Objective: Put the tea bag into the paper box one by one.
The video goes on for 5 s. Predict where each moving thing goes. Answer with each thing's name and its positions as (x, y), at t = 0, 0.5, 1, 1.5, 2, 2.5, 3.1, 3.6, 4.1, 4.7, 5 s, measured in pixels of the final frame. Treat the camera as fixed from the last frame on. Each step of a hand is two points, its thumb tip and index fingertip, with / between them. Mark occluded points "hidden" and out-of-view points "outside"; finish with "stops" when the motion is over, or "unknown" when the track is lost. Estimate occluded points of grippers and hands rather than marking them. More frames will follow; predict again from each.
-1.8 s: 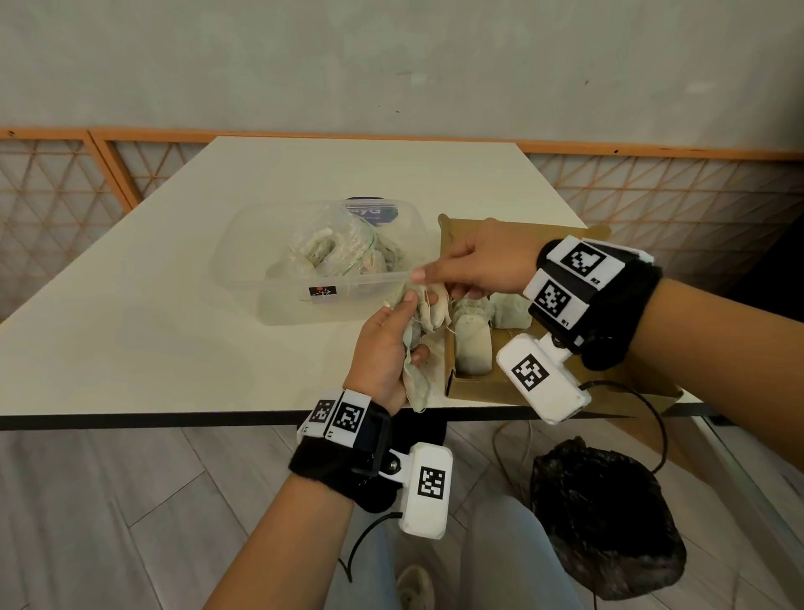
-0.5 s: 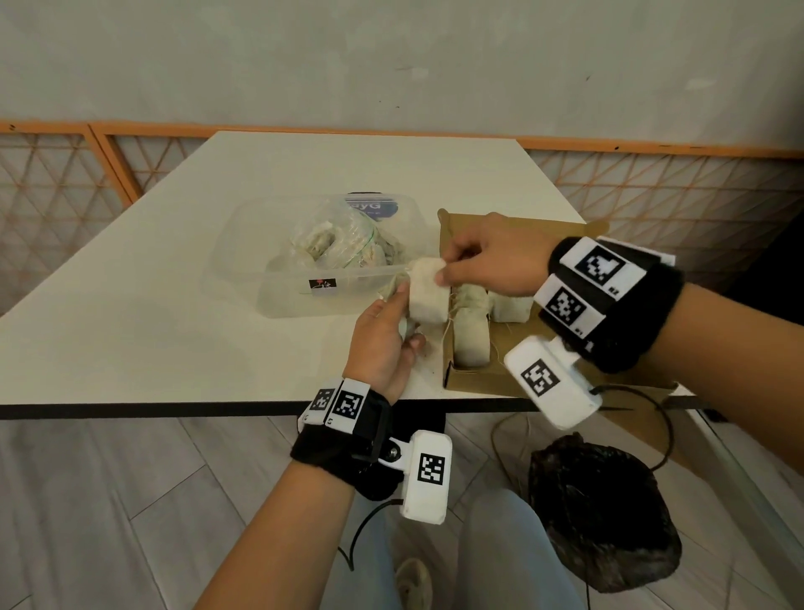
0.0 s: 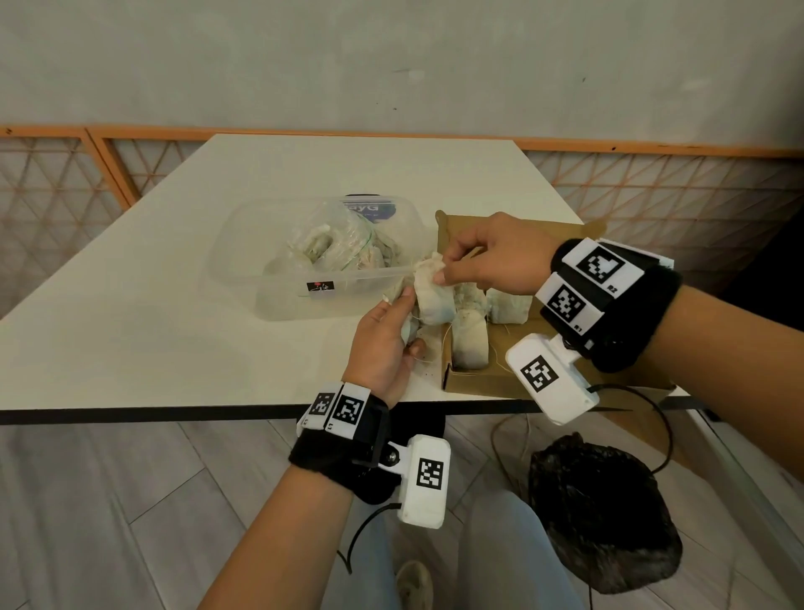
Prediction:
bunch of tea bags: (408, 317) (408, 309) (415, 307) (384, 308) (413, 298) (460, 321) (466, 304) (462, 301) (456, 299) (464, 304) (467, 306)
white tea bag: (433, 292) (445, 279) (455, 267) (496, 288) (509, 320) (519, 310) (515, 295) (509, 312) (525, 295) (503, 295) (505, 297)
left hand: (411, 288)/(426, 283) (408, 284)/(421, 276) (413, 291)/(430, 289) (381, 289)/(396, 284) (443, 289)/(434, 288) (510, 320)/(506, 308) (495, 311)/(497, 306) (487, 309)/(490, 291) (488, 306)/(487, 294) (495, 311)/(500, 295) (499, 313)/(505, 302)
right hand: (430, 275)/(443, 276) (444, 275)/(446, 244) (450, 256)/(454, 259) (496, 280)/(493, 282) (508, 314)/(503, 311) (522, 298)/(518, 290) (520, 304)/(531, 300) (512, 315)/(513, 306) (528, 298)/(536, 297) (505, 300)/(510, 282) (509, 299)/(512, 286)

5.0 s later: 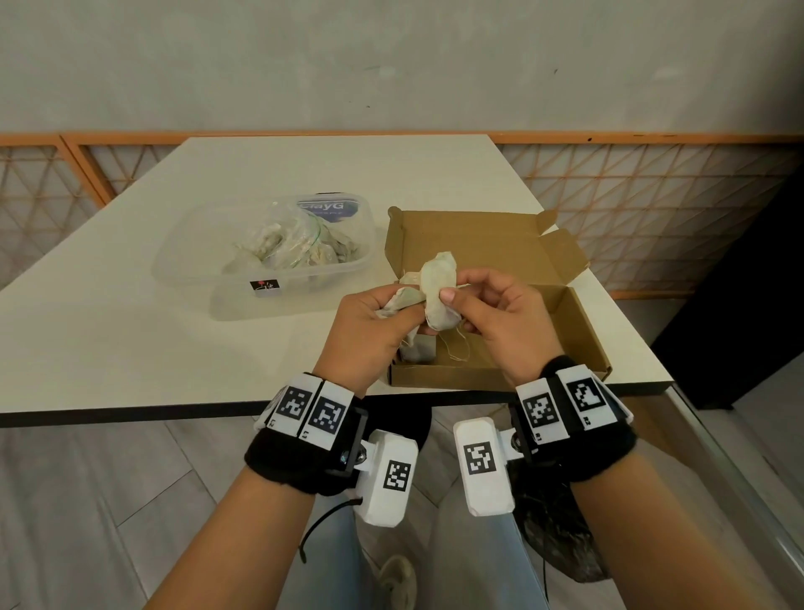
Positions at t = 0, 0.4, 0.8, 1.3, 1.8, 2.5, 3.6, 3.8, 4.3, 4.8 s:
bunch of tea bags: (402, 301) (401, 296) (402, 319) (388, 317) (404, 307) (406, 314) (367, 332) (366, 333) (365, 334) (360, 314)
white tea bag: (440, 291) (448, 290) (440, 312) (433, 310) (444, 301) (444, 303) (416, 338) (417, 341) (418, 342) (459, 356)
left hand: (435, 307)/(439, 296) (423, 287)/(431, 285) (427, 268)/(432, 293) (404, 284)/(410, 290) (424, 286)/(428, 295) (426, 276)/(430, 300) (370, 294)/(379, 304) (368, 294)/(378, 305) (363, 293)/(381, 306) (344, 277)/(381, 281)
right hand: (444, 293)/(447, 280) (453, 290)/(455, 289) (442, 307)/(442, 303) (441, 307)/(442, 305) (450, 294)/(453, 291) (445, 296)/(449, 298) (407, 358)/(428, 349) (412, 351)/(424, 322) (415, 346)/(431, 320) (385, 315)/(397, 305)

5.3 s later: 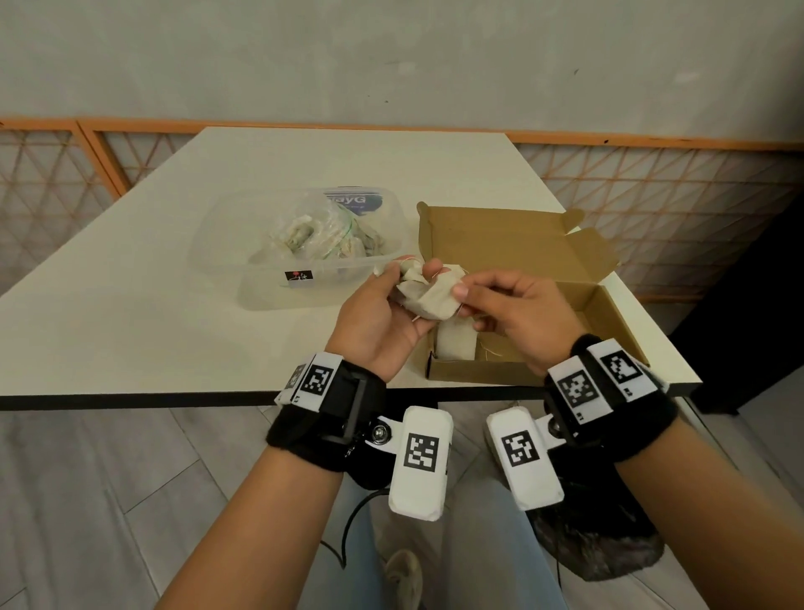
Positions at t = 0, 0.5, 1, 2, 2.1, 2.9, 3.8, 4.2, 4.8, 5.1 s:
bunch of tea bags: (412, 284) (442, 288) (434, 278) (439, 280) (439, 281) (440, 308) (415, 314) (414, 310) (414, 311) (402, 305)
white tea bag: (441, 293) (503, 286) (501, 310) (476, 287) (476, 287) (480, 290) (462, 338) (455, 338) stops
left hand: (400, 264)/(420, 262) (451, 268)/(463, 263) (464, 273)/(467, 273) (472, 281)/(467, 280) (472, 281)/(468, 280) (464, 255)/(468, 280) (439, 295)/(438, 297) (440, 297)/(438, 297) (433, 295)/(435, 297) (405, 268)/(423, 268)
right hand: (455, 290)/(452, 288) (512, 267)/(520, 277) (499, 284)/(500, 277) (493, 341)/(490, 325) (501, 355)/(495, 337) (470, 270)/(479, 270) (454, 341)/(455, 330) (440, 336)/(448, 314) (454, 361)/(475, 357) (446, 323)/(470, 321)

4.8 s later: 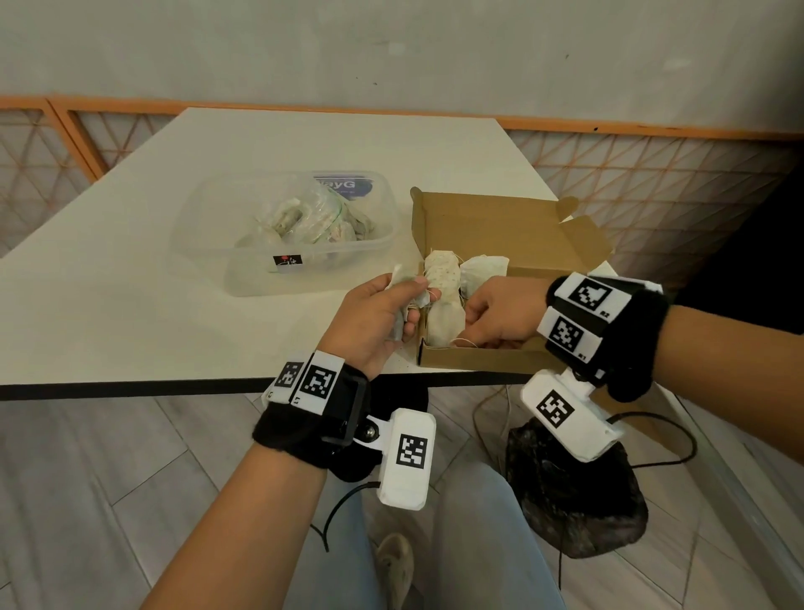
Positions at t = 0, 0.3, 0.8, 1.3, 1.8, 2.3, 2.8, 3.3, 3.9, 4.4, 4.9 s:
bunch of tea bags: (406, 296) (394, 290) (413, 274) (424, 280) (411, 280) (397, 265) hidden hidden (402, 302) (375, 291) (396, 308)
white tea bag: hidden hidden hidden (457, 248) (443, 256) (448, 240) (455, 246) (470, 266) (449, 320) stops
left hand: (425, 279)/(427, 281) (397, 252)/(415, 252) (412, 248)/(447, 245) (452, 244)/(451, 244) (431, 256)/(432, 254) (448, 259)/(438, 254) (432, 244)/(422, 242) (434, 271)/(422, 255) (420, 274)/(415, 264) (375, 261)/(376, 267) (397, 296)/(400, 294)
right hand: (446, 346)/(467, 342) (438, 308)/(462, 306) (423, 291)/(406, 271) (460, 242)/(449, 246) (446, 271)/(436, 242) (431, 228)/(449, 224) (456, 238)/(453, 232) (472, 243)/(470, 245) (443, 304)/(445, 302) (453, 330)/(453, 312) (441, 319)/(441, 316)

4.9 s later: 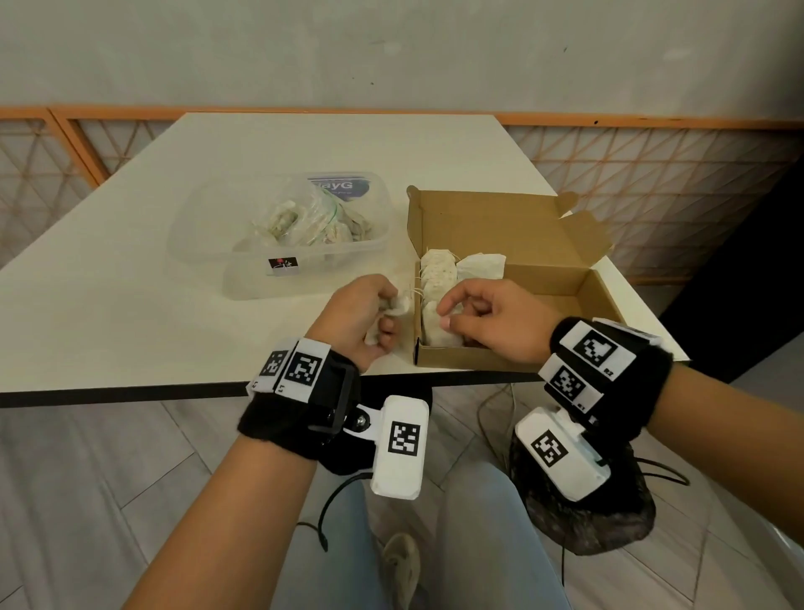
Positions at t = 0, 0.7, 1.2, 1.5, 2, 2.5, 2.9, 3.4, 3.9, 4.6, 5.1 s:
bunch of tea bags: (392, 308) (393, 299) (394, 306) (395, 307) (395, 310) (396, 312) (380, 298) (407, 283) (409, 301) hidden hidden
white tea bag: hidden hidden hidden hidden hidden hidden hidden hidden hidden (421, 282) (471, 244)
left hand: (393, 296)/(396, 294) (395, 282)/(407, 269) (421, 321)/(397, 287) (422, 321)/(407, 286) (428, 310)/(450, 274) (393, 306)/(393, 275) (375, 291)/(373, 257) (394, 286)/(399, 250) (416, 280)/(429, 280) (414, 274)/(435, 253) (469, 259)/(455, 239)
right hand: (438, 319)/(438, 316) (442, 266)/(437, 259) (408, 286)/(432, 290) (442, 288)/(454, 301) (448, 286)/(449, 299) (398, 273)/(431, 284) (415, 278)/(429, 285) (461, 286)/(466, 290) (439, 284)/(433, 291) (439, 234)/(451, 259) (484, 237)/(494, 234)

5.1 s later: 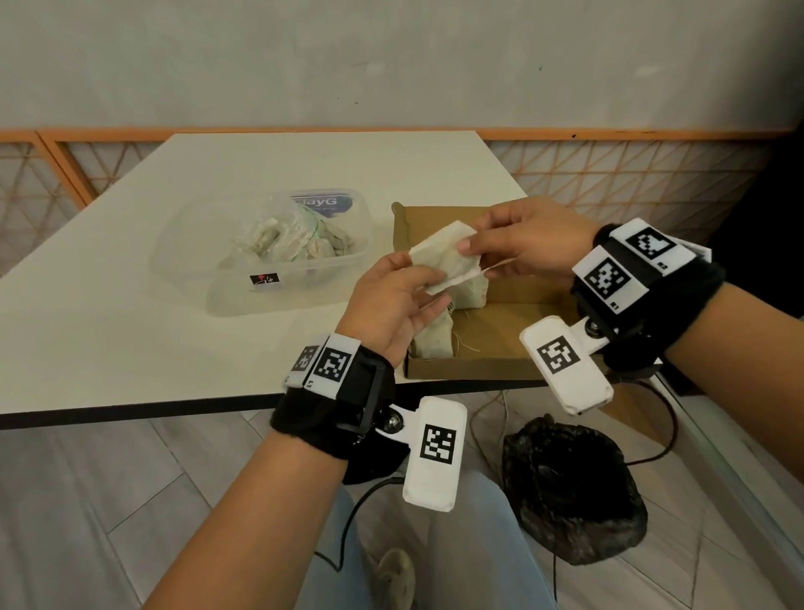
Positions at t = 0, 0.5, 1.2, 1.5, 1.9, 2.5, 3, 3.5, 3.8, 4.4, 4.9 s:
white tea bag: (446, 257) (509, 283) (505, 297) stops
clear plastic bag of tea bags: (297, 234) (297, 234) (297, 234) (297, 234) (297, 234) (297, 234) (308, 233) (306, 228) (319, 233) (325, 236) (327, 248)
clump of tea bags: hidden hidden hidden hidden hidden hidden hidden (299, 212) (315, 214) (314, 212) (320, 202)
left hand: (444, 271)/(431, 252) (421, 309)/(419, 280) (405, 325)/(415, 276) (399, 279)/(391, 253) (238, 197)/(230, 200) (283, 208)/(270, 224) (315, 209)/(318, 230) (273, 212)/(281, 222) (309, 218)/(301, 220) (301, 221)/(303, 216) (317, 222)/(286, 168)
right hand: (458, 250)/(467, 247) (510, 263)/(503, 264) (504, 280)/(496, 267) (482, 259)/(483, 234) (333, 231)/(324, 228) (297, 246)/(311, 244) (309, 232)/(306, 203) (309, 221)/(296, 200) (317, 201)/(313, 197) (309, 216)/(303, 204) (308, 181)/(309, 173)

